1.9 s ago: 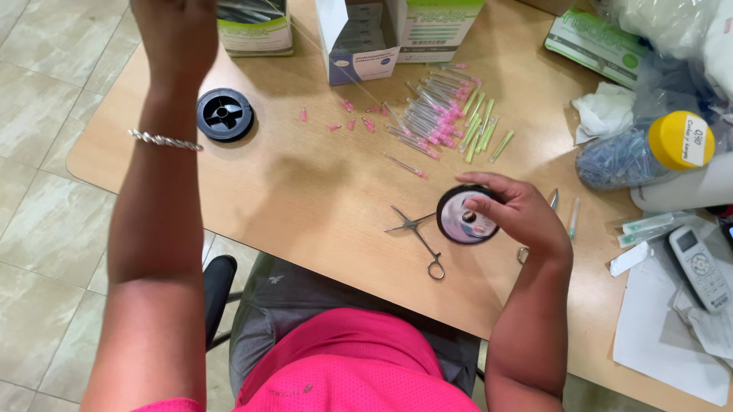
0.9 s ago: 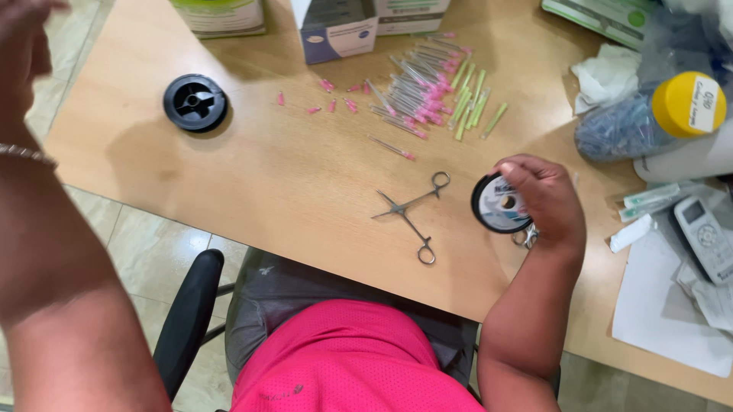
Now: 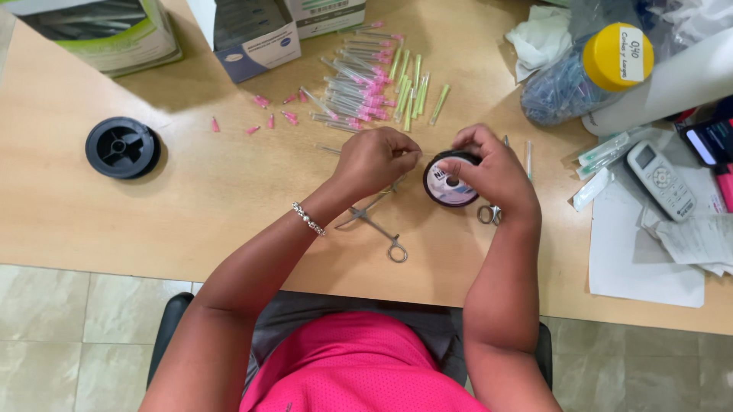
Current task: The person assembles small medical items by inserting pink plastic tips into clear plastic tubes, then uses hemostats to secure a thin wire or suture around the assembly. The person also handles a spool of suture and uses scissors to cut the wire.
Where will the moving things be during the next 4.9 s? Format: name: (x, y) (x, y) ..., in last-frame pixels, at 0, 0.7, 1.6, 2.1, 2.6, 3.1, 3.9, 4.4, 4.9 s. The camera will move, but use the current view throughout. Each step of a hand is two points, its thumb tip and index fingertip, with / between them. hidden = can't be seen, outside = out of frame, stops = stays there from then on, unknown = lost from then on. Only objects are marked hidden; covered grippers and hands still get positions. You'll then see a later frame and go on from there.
black suture spool with white label: (452, 180) (460, 141) stops
steel scissors: (498, 189) (498, 189) (431, 180) (458, 194) (496, 199) (491, 192) stops
thin yellowish suture thread: (427, 152) (423, 136) (422, 128) (418, 125) (381, 104) (386, 123) (372, 136) (370, 139) (381, 128)
left hand: (418, 157)/(418, 152) (413, 136)/(413, 134) (410, 135)/(410, 134) (412, 129)/(414, 126) (379, 107)/(381, 107) (384, 133)/(388, 126) (370, 142)/(366, 138) (374, 146)/(362, 137) (348, 152)/(340, 140)
right hand: (442, 165)/(451, 149) (500, 194)/(514, 185) (436, 200)/(432, 212) (440, 202)/(456, 198) (503, 211)/(517, 200) (393, 125)/(391, 113) (375, 139)/(374, 134) (373, 139)/(372, 137) (412, 125)/(409, 121)

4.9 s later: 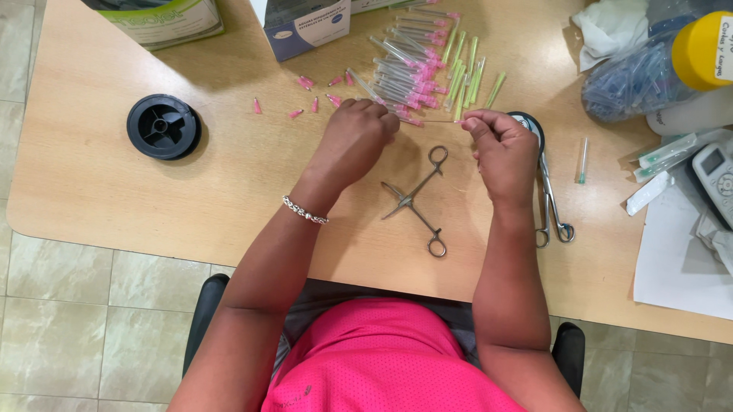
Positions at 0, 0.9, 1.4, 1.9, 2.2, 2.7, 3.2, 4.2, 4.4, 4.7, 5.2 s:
thin metal needle: hidden (372, 89) (397, 105) (399, 106) (401, 109) (403, 109) (404, 110) (404, 109) (408, 112) (390, 100) (392, 102)
pink plastic needle hub: hidden (385, 85) (381, 87) (383, 89) (385, 93) (387, 92) (388, 93) (386, 92) (391, 95) (371, 82) (367, 80)
thin yellowish suture thread: (435, 121) (432, 126) (421, 135) (420, 134) (420, 135) (421, 135) (424, 137) (421, 136) (425, 134) (414, 135) (413, 128)
left hand: (395, 144)/(389, 132) (395, 99)/(385, 86) (395, 96)/(383, 89) (396, 95)/(383, 92) (400, 99)/(385, 94) (401, 97)/(387, 91) (402, 98)/(388, 93) (401, 100)/(386, 96) (406, 105)/(390, 101) (385, 89)/(370, 88) (381, 86)/(367, 86)
right hand: (471, 121)/(467, 117) (446, 132)/(443, 126) (430, 141)/(445, 119) (429, 141)/(448, 141) (431, 144)/(450, 144) (433, 140)/(450, 151) (420, 141)/(462, 135) (421, 144)/(448, 136) (419, 146)/(455, 132) (418, 150)/(435, 137) (426, 141)/(422, 136)

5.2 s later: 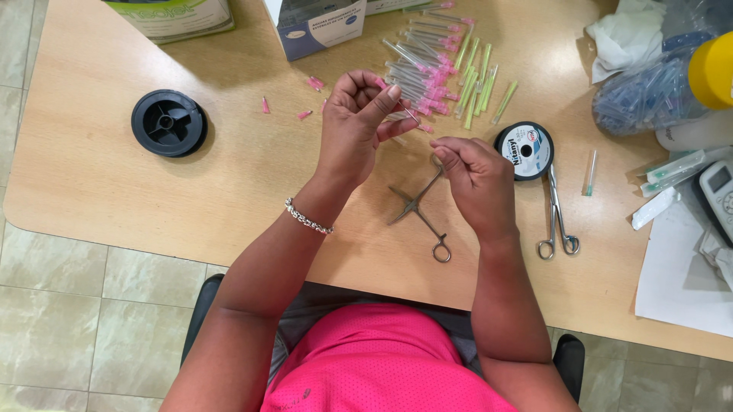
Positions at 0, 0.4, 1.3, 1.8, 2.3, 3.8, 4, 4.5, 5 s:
thin metal needle: (405, 108) (413, 113) (448, 176) (438, 170) (440, 175) (438, 180) stops
pink plastic needle hub: (383, 85) (396, 93) (453, 154) (444, 141) (447, 149) (448, 151) stops
thin yellowish suture thread: (426, 135) (427, 135) (477, 137) (433, 204) (439, 214) (433, 210) (434, 205) (459, 144) (461, 145)
left hand: (397, 91)/(381, 91) (410, 101)/(395, 96) (456, 168)/(456, 145) (448, 154)/(447, 132) (451, 163)/(451, 141) (449, 162)/(452, 143) stops
right hand: (438, 149)/(434, 143) (434, 147)/(434, 140) (539, 120)/(534, 123) (576, 120)/(593, 107) (537, 119)/(542, 122) (463, 137)/(510, 124) (469, 134)/(513, 128) (464, 134)/(506, 125) (470, 131)/(509, 129)

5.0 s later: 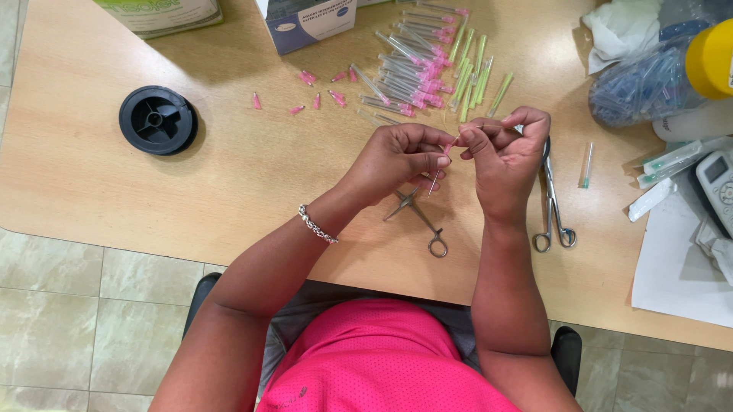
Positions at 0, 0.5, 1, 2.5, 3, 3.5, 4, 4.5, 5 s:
steel hemostat: (417, 204) (417, 204) (417, 204) (435, 220) (451, 188) (411, 133) (419, 134) (419, 138) (420, 142)
thin metal needle: (435, 177) (435, 177) (396, 90) (420, 86) (425, 85) (430, 88) (434, 91) (433, 95) (438, 98)
pink plastic needle hub: (447, 149) (446, 147) (374, 81) (394, 81) (396, 84) (402, 87) (409, 91) (410, 96) (414, 99)
thin yellowish suture thread: (457, 140) (455, 139) (362, 31) (363, 31) (360, 34) (365, 40) (367, 45) (368, 50) (373, 46)
left hand: (446, 161)/(451, 142) (446, 158)/(449, 140) (377, 82)/(376, 78) (388, 80)/(383, 75) (389, 80)/(385, 75) (395, 86)/(390, 82) (406, 86)/(413, 85) (405, 91)/(408, 95) (412, 97)/(413, 98)
right hand: (465, 125)/(505, 123) (466, 125)/(508, 117) (427, 202)/(425, 167) (464, 246)/(456, 209) (416, 234)/(434, 200) (387, 175)/(397, 172) (392, 178)/(405, 176) stops

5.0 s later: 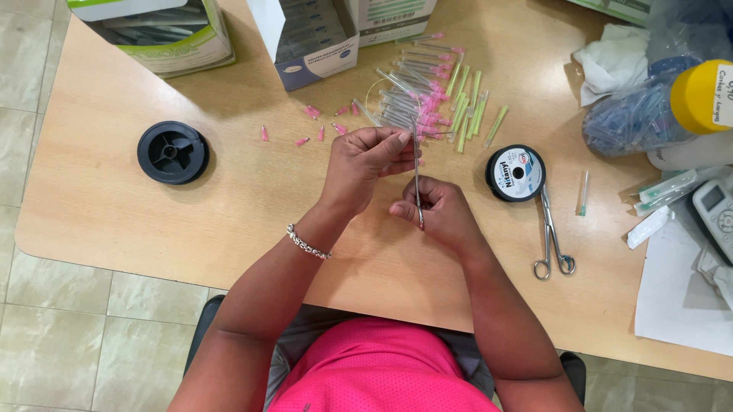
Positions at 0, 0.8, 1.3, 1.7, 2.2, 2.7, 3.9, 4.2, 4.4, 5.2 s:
steel hemostat: (417, 174) (420, 172) (418, 174) (418, 175) (418, 174) (416, 176) (412, 176) (414, 177) (415, 181) (407, 232)
right hand: (391, 207)/(407, 209) (393, 204)/(409, 208) (392, 209)/(409, 214) (393, 206)/(408, 213) (393, 205)/(410, 212) (391, 207)/(407, 217) (388, 209)/(402, 222) (392, 212)/(404, 223) (387, 215)/(406, 209) (426, 199)/(431, 180)

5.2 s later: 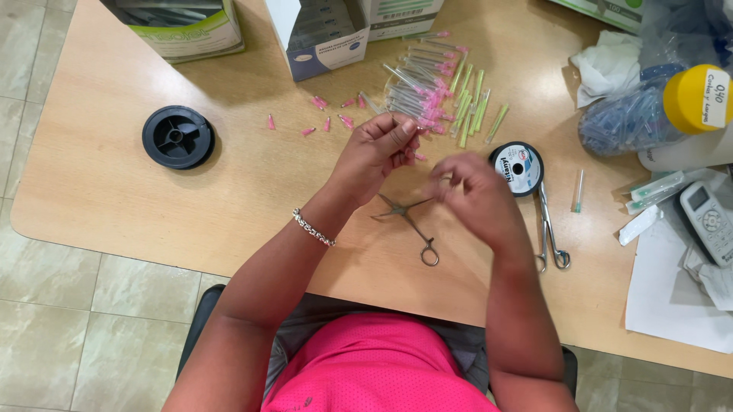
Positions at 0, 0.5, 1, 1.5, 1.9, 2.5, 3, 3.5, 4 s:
thin metal needle: (432, 129) (503, 139) (697, 172) (560, 182) (444, 191) (442, 175) (440, 162) (440, 168) (443, 168)
pink plastic needle hub: (416, 127) (425, 136) (383, 121) (339, 104) (298, 89) stops
thin yellowish suture thread: (388, 82) (450, 136) (384, 144) (398, 150) (411, 154) (426, 161) (440, 167) (440, 175) (442, 176)
left hand: (411, 121)/(415, 128) (420, 130)/(422, 138) (238, 53)/(247, 51) (291, 102)/(296, 83) (443, 166)/(441, 167) (419, 163)/(413, 167) (435, 171)/(433, 164) (436, 178)/(434, 170) (436, 179)/(434, 172)
right hand: (431, 190)/(436, 172) (471, 137)/(472, 142) (704, 171)/(691, 182) (515, 131)/(515, 143) (440, 153)/(449, 160) (431, 154)/(439, 153) (449, 151)/(442, 146) (446, 153)/(444, 157) (449, 151)/(449, 157)

